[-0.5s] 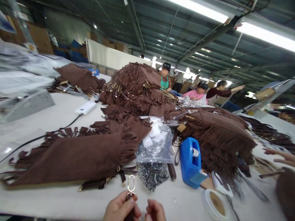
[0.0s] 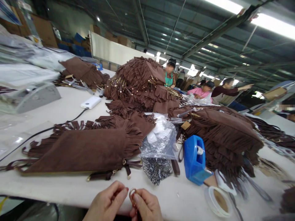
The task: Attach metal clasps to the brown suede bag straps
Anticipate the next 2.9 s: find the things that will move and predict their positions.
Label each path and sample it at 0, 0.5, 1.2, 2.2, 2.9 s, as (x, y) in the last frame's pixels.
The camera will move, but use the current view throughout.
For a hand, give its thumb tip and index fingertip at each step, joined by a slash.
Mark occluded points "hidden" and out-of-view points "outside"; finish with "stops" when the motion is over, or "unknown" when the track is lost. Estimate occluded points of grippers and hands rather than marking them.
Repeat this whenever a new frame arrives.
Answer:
brown strap with metal clasp: (135, 203) (127, 204) (135, 179) (125, 161) (129, 173)

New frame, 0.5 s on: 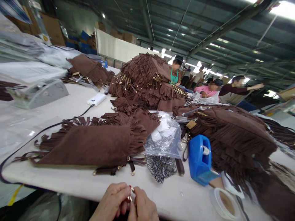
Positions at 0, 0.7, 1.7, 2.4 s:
brown strap with metal clasp: (131, 200) (139, 176) (130, 158) (133, 170)
left hand: (133, 183)/(128, 203) (127, 158)/(129, 156) (125, 156)/(126, 157) (108, 181)/(107, 172)

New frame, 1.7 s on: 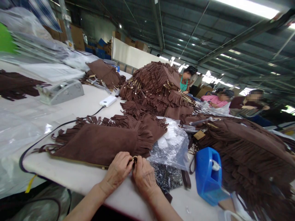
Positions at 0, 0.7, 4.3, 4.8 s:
brown strap with metal clasp: (136, 162) (138, 175) hidden hidden
left hand: (131, 160)/(132, 161) (114, 184)/(114, 174) unknown
right hand: (138, 162)/(135, 160) (137, 176)/(133, 171) unknown

